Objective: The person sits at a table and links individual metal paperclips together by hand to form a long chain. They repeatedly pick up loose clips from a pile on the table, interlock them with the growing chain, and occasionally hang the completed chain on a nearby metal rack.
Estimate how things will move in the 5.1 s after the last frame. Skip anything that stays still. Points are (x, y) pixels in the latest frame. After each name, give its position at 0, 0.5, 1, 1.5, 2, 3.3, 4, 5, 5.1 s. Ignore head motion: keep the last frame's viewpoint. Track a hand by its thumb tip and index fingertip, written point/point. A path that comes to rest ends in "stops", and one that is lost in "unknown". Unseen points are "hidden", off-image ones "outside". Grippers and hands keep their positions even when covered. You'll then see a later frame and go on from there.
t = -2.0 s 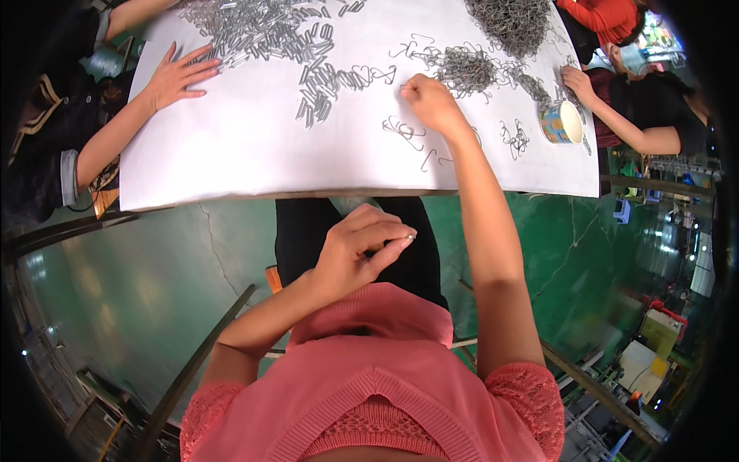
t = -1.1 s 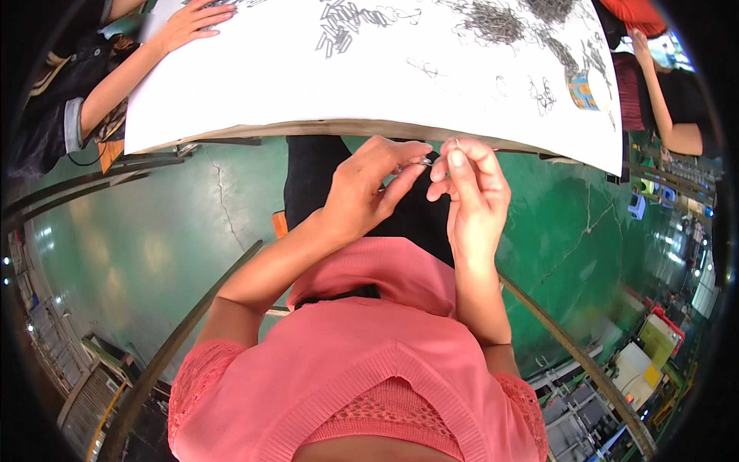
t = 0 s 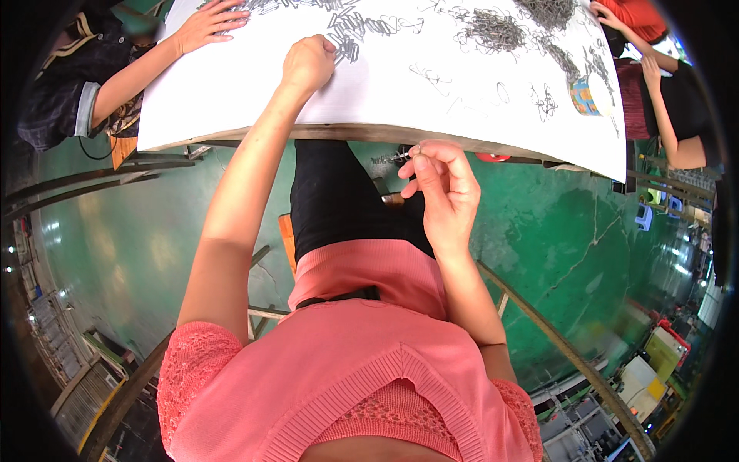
chain of metal clips and hooks: (394, 158) (408, 167) (419, 144) (423, 143) (419, 162) (421, 152) (410, 159) (401, 131) (403, 133)
oval metal clip: (334, 53) (413, 102) (427, 124) (425, 142) (421, 161) (422, 151) hidden hidden hidden
wire S-hook: hidden hidden hidden hidden (393, 27) (435, 161) (448, 151) hidden hidden
oval metal clip: hidden hidden hidden hidden hidden hidden (338, 59) (437, 129) (439, 130)
left hand: (330, 53)/(326, 47) (403, 106)/(405, 101) (417, 134)/(417, 124) (414, 152)/(416, 142) (410, 168)/(413, 156) (414, 159)/(414, 138) (339, 63)/(331, 58) (425, 141)/(428, 128) (426, 143)/(429, 130)
right hand: (417, 160)/(417, 154) (424, 159)/(424, 152) (425, 154)/(433, 145) (429, 53)/(430, 53) (403, 33)/(403, 32) (451, 158)/(443, 157) (449, 163)/(448, 154) (441, 59)/(437, 62) (440, 52)/(438, 54)

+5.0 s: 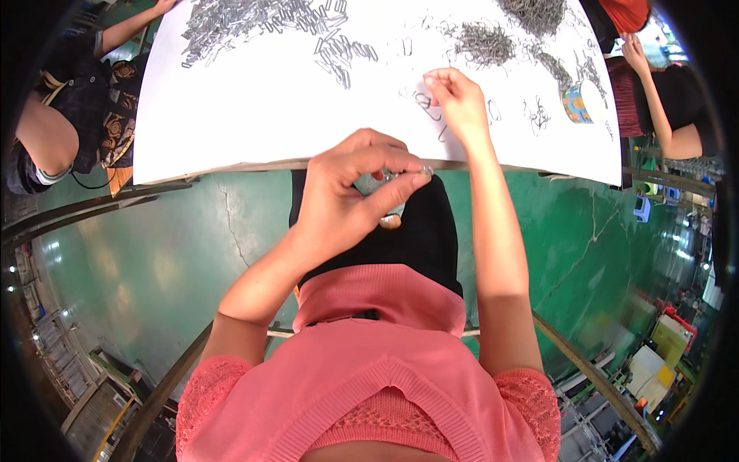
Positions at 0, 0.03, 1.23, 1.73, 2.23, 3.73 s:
chain of metal clips and hooks: (390, 176) (393, 178) (425, 158) (418, 164) (397, 166) (418, 183)
oval metal clip: hidden hidden hidden (342, 77) (381, 83) (432, 167)
left hand: (415, 184)/(417, 171) (416, 186)/(418, 173) (408, 179)/(407, 154) (344, 78)/(332, 79) (372, 94)/(371, 89) (419, 179)/(424, 168)
right hand: (430, 82)/(426, 83) (429, 72)/(426, 74) (440, 153)/(433, 150) (439, 175)/(440, 166) (419, 171)/(423, 165) (432, 63)/(429, 64)

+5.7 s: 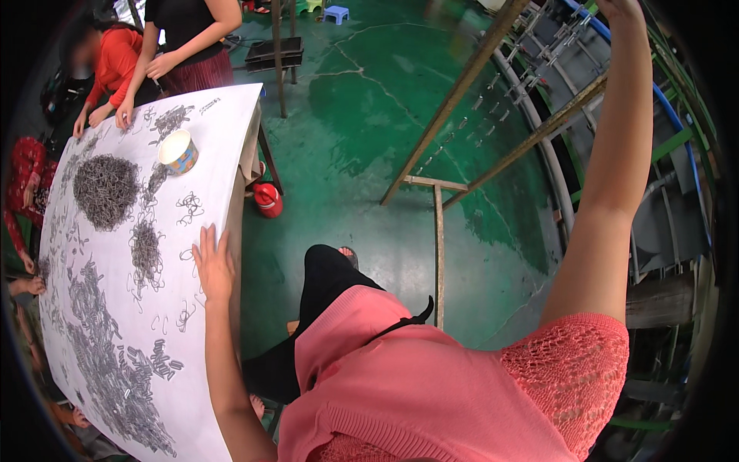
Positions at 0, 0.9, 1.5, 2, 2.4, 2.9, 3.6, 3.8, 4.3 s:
chain of metal clips and hooks: (476, 106) (541, 62) (552, 66) (504, 113) (504, 113) (507, 118) (503, 105) (503, 105) hidden
short chain of metal clips and hooks: hidden hidden hidden hidden hidden hidden (480, 161) (466, 168) (347, 196)

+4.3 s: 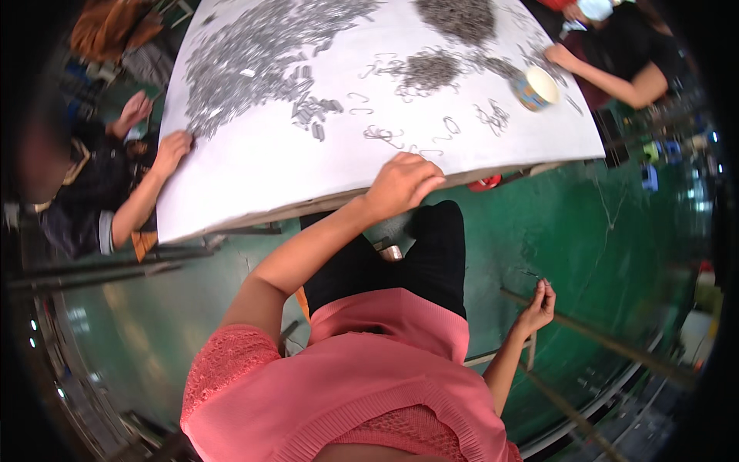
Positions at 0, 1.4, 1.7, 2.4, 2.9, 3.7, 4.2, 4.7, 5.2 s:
short chain of metal clips and hooks: (535, 276) (380, 200) (376, 189) (357, 207) (367, 202) (367, 197) (369, 205) (362, 198) (345, 199)
oval metal clip: hidden (383, 173) (375, 180) (358, 205) (368, 201) hidden hidden hidden hidden
wire S-hook: hidden hidden hidden (365, 107) (372, 158) (386, 185) (380, 200) (369, 189) hidden
oval metal clip: hidden hidden hidden hidden hidden hidden (326, 102) (364, 169) (363, 189)
left hand: (434, 180)/(432, 175) (381, 181)/(380, 175) (369, 190)/(370, 182) (355, 212)/(353, 203) (362, 210)/(361, 199) (324, 128)/(311, 119) (333, 109)/(324, 101) (360, 177)/(361, 169) (360, 198)/(357, 191)
right hand: (543, 284)/(541, 283) (391, 202)/(394, 201) (381, 202)/(385, 202) (372, 107)/(372, 106) (377, 160)/(378, 150) (389, 197)/(404, 186) (383, 206)/(396, 196) (373, 198)/(383, 193) (373, 95)/(374, 96)

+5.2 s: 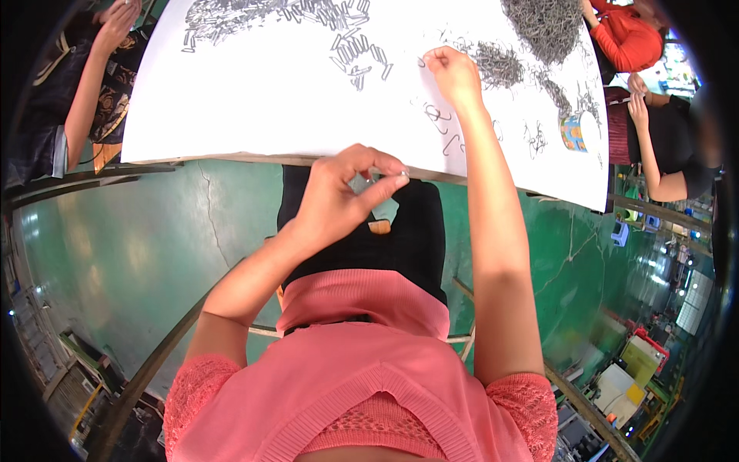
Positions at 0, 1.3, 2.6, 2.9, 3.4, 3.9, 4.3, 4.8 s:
short chain of metal clips and hooks: (379, 177) (411, 196) (427, 179) (433, 194) (409, 191) (401, 187) (399, 192) (398, 183)
wire S-hook: (424, 60) (442, 191) hidden hidden hidden hidden hidden hidden
oval metal clip: hidden hidden (439, 160) (437, 194) (413, 191) (403, 187) (400, 193) (402, 184)
wire S-hook: hidden hidden hidden hidden (427, 58) (424, 62) (514, 108) hidden
wire S-hook: hidden hidden hidden hidden (397, 22) (397, 22) (397, 22) (406, 43)
left hand: (398, 182)/(396, 172) (373, 118)/(375, 103) (432, 170)/(430, 160) (426, 199)/(429, 188) (407, 196)/(409, 186) (398, 191)/(399, 181) (392, 192)/(395, 184) (397, 188)/(398, 180)
right hand: (430, 62)/(428, 64) (439, 200)/(462, 199) (422, 188)/(442, 187) (454, 102)/(461, 90) (434, 82)/(435, 70) (431, 57)/(432, 56) (514, 112)/(516, 107) (398, 25)/(392, 7)

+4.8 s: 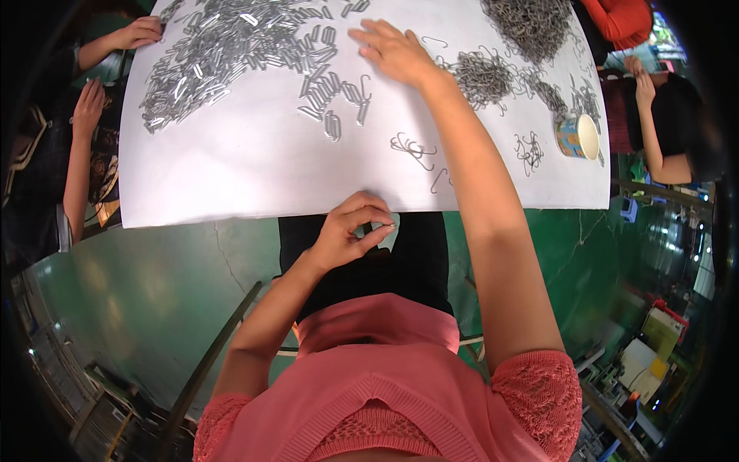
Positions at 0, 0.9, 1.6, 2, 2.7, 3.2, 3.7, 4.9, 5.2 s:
short chain of metal clips and hooks: (389, 226) (403, 239) (410, 238) (411, 254) (392, 241) (367, 241) (365, 258) (395, 260) (389, 257)
oval metal clip: (393, 226) (406, 237) (411, 237) hidden hidden hidden hidden hidden hidden
wire S-hook: (379, 74) (407, 139) (431, 236) (428, 262) (402, 245) hidden hidden hidden hidden
oval metal clip: hidden hidden hidden hidden (399, 207) (394, 233) (397, 246) hidden hidden
wire S-hook: hidden hidden hidden hidden hidden hidden (385, 112) (417, 252) (409, 250)
oval metal clip: hidden hidden hidden hidden hidden hidden (332, 120) (335, 118) (351, 133)
left hand: (389, 231)/(389, 224) (404, 245)/(402, 236) (401, 242)/(402, 227) (355, 114)/(354, 107) (391, 213)/(393, 206) (384, 243)/(387, 234) (386, 252)/(389, 244) (340, 131)/(333, 125) (354, 141)/(348, 131)
right hand: (370, 49)/(360, 29) (414, 130)/(412, 130) (425, 234)/(427, 232) (422, 254)/(427, 250) (402, 240)/(406, 238) (414, 144)/(414, 138) (397, 114)/(397, 112) (415, 261)/(433, 259) (409, 259)/(427, 256)

